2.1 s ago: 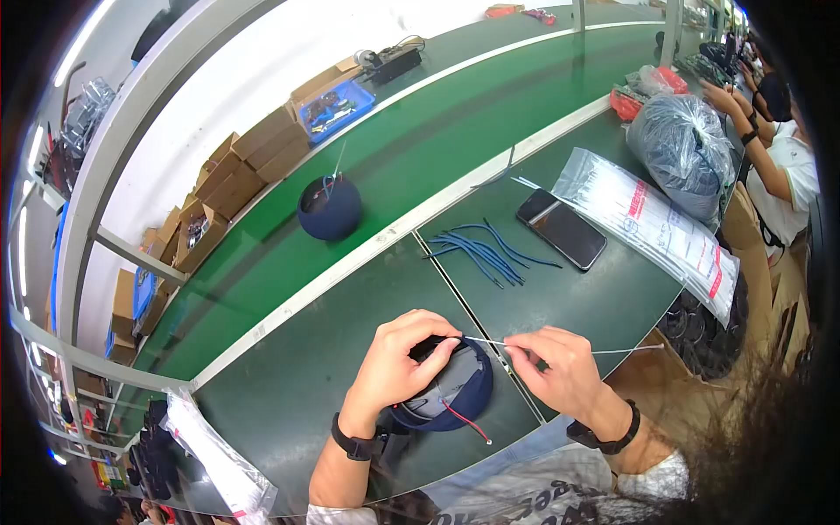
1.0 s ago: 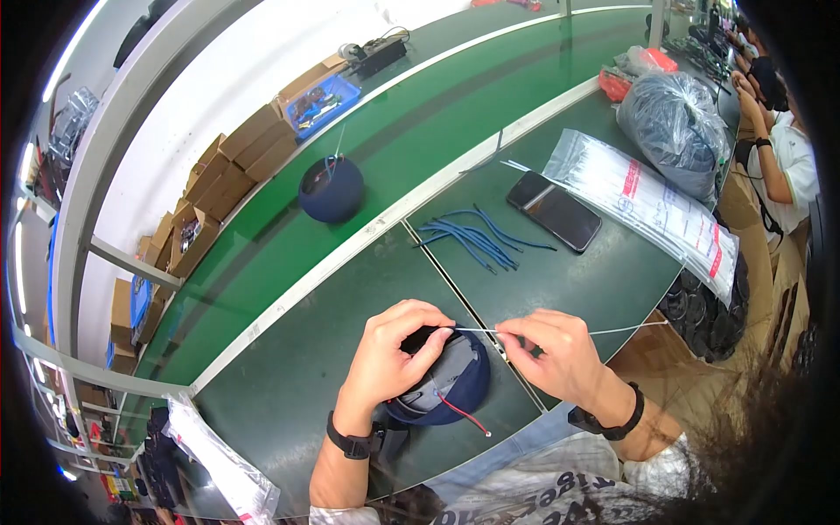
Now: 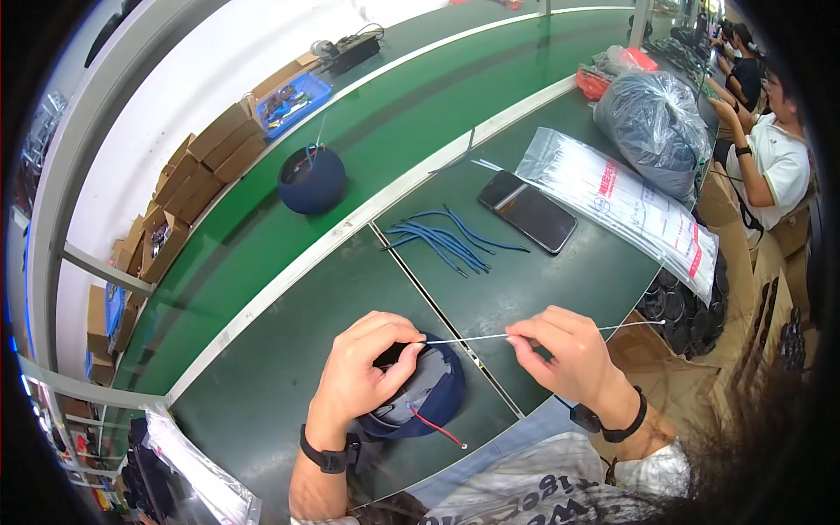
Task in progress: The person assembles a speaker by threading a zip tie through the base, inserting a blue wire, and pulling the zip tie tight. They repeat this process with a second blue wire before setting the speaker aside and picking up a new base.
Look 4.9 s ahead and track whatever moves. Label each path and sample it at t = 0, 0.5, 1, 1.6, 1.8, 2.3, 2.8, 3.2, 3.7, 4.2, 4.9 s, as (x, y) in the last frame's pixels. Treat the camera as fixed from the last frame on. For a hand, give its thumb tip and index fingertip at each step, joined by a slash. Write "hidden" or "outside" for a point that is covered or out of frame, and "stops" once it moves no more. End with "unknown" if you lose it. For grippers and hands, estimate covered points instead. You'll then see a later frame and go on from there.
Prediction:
navy fabric-covered round speaker: (415, 391) (420, 383) (426, 372) (411, 382) (409, 386) (405, 389) (404, 389) (401, 388) (405, 389) (401, 386) (396, 388)
white zip tie: (512, 336) (505, 347) (523, 345) (509, 332) (459, 334) (457, 326) (436, 330) (443, 324) (428, 327) (433, 322) (430, 329)
left hand: (415, 347)/(417, 340) (413, 352)/(420, 343) (416, 364)/(421, 344) (411, 343)/(418, 329) (420, 338)/(425, 327) (406, 341)/(409, 330) (412, 338)/(409, 328) (403, 336)/(405, 326) (409, 334)/(411, 325) (401, 334)/(403, 323) (401, 336)/(404, 325)
right hand: (516, 341)/(515, 334) (513, 351)/(513, 339) (531, 346)/(529, 334) (524, 335)/(518, 330) (468, 339)/(463, 333) (469, 332)/(467, 323) (444, 333)/(443, 326) (446, 325)/(445, 320) (433, 330)/(432, 325) (449, 320)/(448, 316) (445, 331)/(442, 324)

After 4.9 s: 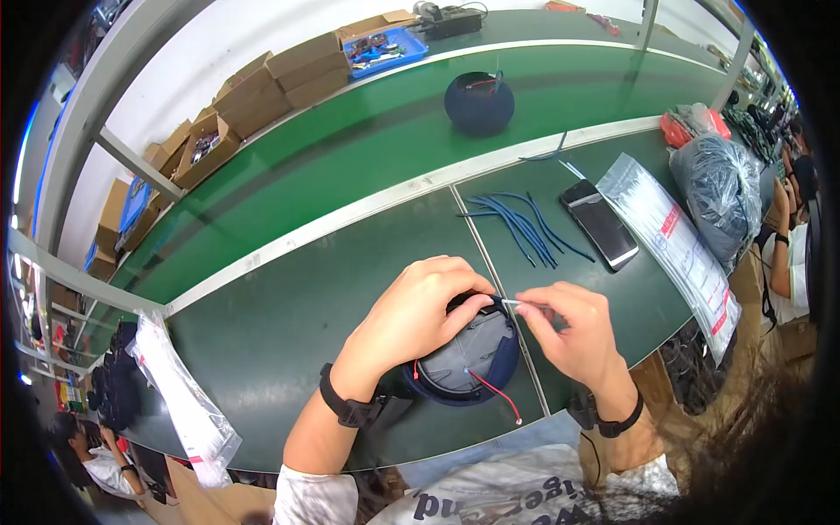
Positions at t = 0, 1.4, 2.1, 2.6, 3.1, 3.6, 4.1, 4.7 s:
navy fabric-covered round speaker: (462, 353) (467, 355) (480, 357) (480, 361) (482, 361) (481, 363) (483, 366) (486, 377)
white zip tie: (512, 302) (520, 300) (524, 298) (525, 300) (526, 302) (536, 303) (556, 319) (548, 322)
left hand: (483, 302)/(489, 291) (489, 305)/(493, 295) (493, 306)/(498, 294) (493, 307)/(498, 296) (498, 311)/(502, 298) (497, 312)/(495, 297) (508, 371)/(512, 295) (519, 326)/(527, 315)
right hand: (524, 308)/(524, 301) (528, 307)/(533, 303) (521, 307)/(522, 301) (524, 309)/(522, 304) (524, 305)/(521, 302) (559, 310)/(563, 297) (563, 330)/(554, 333) (538, 330)/(544, 320)

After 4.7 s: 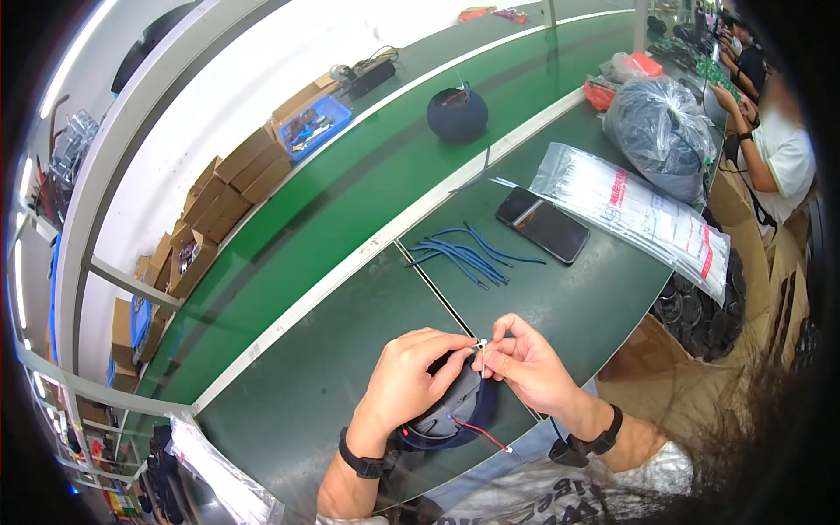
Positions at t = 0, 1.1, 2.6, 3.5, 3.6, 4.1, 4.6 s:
navy fabric-covered round speaker: (446, 406) (447, 407) (416, 399) (423, 396) (424, 395) (427, 392) (411, 395)
white zip tie: (482, 345) (487, 364) (444, 438) (444, 438) (444, 438) (451, 435) (465, 413)
left hand: (465, 354)/(470, 342) (470, 380)/(475, 360) (447, 448)/(381, 352) (454, 449)/(386, 355) (454, 449)/(387, 356) (453, 446)/(395, 351) (451, 442)/(375, 365)
right hand: (488, 351)/(495, 340) (512, 315)/(494, 316) (438, 371)/(436, 359) (459, 417)/(449, 341) (461, 422)/(451, 340) (483, 434)/(482, 427) (497, 407)/(497, 402)

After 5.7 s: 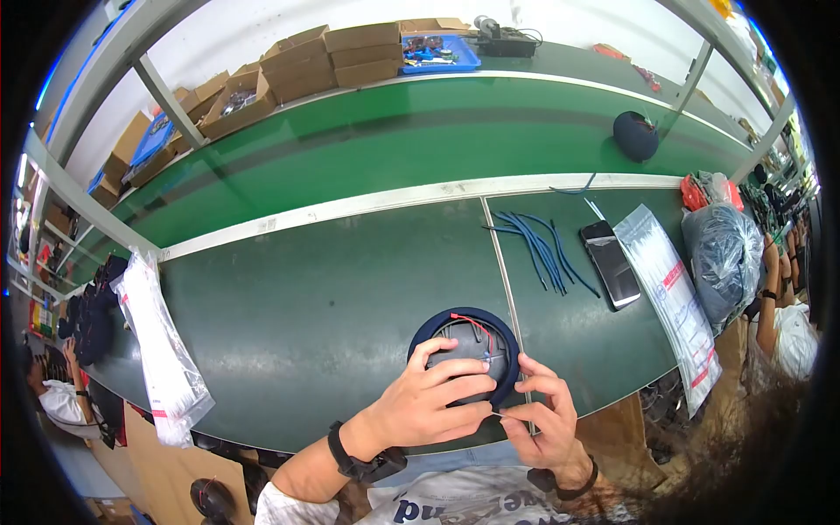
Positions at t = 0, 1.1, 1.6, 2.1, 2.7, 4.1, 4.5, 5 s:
white zip tie: (497, 413) (476, 410) (476, 410) (470, 415) (484, 414) (487, 414) (492, 409) (506, 414)
left hand: (477, 419)/(483, 411) (469, 388)/(448, 310) (457, 384)/(450, 310) (463, 431)/(471, 365) (466, 419)/(472, 400) (473, 424)/(484, 396) (474, 420)/(485, 386) (470, 413)/(492, 405)
right hand: (500, 420)/(503, 415) (527, 336)/(489, 313) (499, 352)/(483, 307) (484, 452)/(499, 435) (507, 427)/(514, 423) (497, 439)/(508, 432) (513, 426)/(521, 426) (511, 435)/(521, 434)

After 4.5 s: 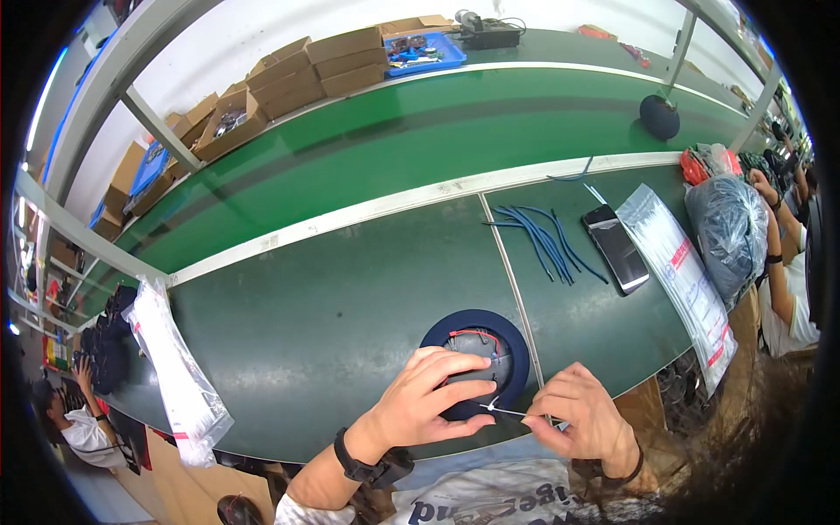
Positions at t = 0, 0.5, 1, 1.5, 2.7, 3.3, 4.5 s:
white zip tie: (500, 409) (514, 414) (526, 430) stops
blue braided wire: hidden hidden hidden hidden (508, 358) (547, 369) (497, 368)
left hand: (486, 420)/(494, 386) (483, 413)/(503, 403) (441, 357)/(449, 314) (442, 360)/(454, 335) (502, 385)/(505, 343) (453, 354)/(476, 337) (478, 370)/(490, 347)
right hand: (527, 423)/(534, 422) (525, 432)/(535, 430) (526, 345)/(511, 313) (507, 350)/(491, 322) (532, 358)/(541, 329) (579, 362)/(553, 362) (512, 371)/(515, 358)

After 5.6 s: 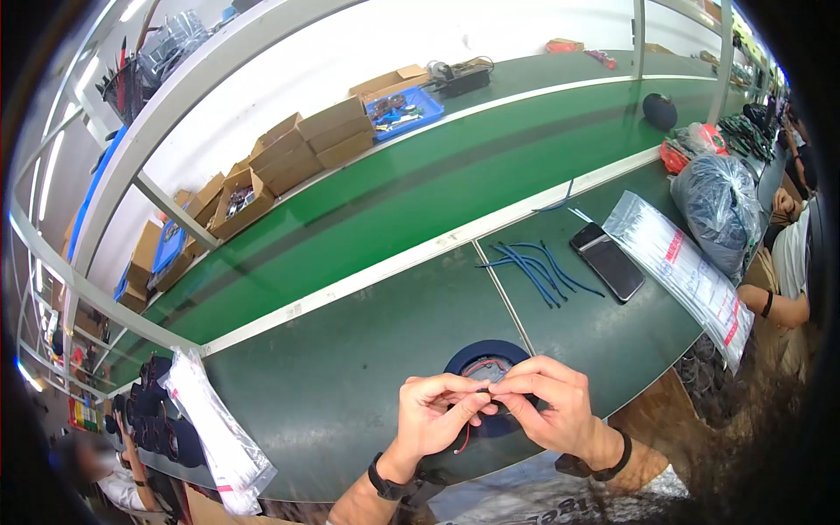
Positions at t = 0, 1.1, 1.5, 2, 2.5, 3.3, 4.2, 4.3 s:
navy fabric-covered round speaker: (488, 387) (503, 379) (496, 367) (491, 361) (489, 361) (482, 362) stops
blue braided wire: (491, 391) (546, 409) (540, 407) (533, 405) (526, 402) (534, 406) (543, 389) (544, 390)
left hand: (482, 394)/(486, 381) (492, 434)/(491, 360) (499, 410)/(489, 393) (484, 395)/(489, 392) (492, 398)/(495, 394) (487, 399)/(487, 396) (489, 391)/(497, 389) (491, 392)/(499, 390)
right hand: (503, 394)/(494, 386) (528, 410)/(526, 400) (529, 417)/(524, 404) (516, 410)/(511, 398) (521, 396)/(515, 396) (511, 401)/(506, 396) (518, 390)/(519, 385) (518, 390)/(520, 382)

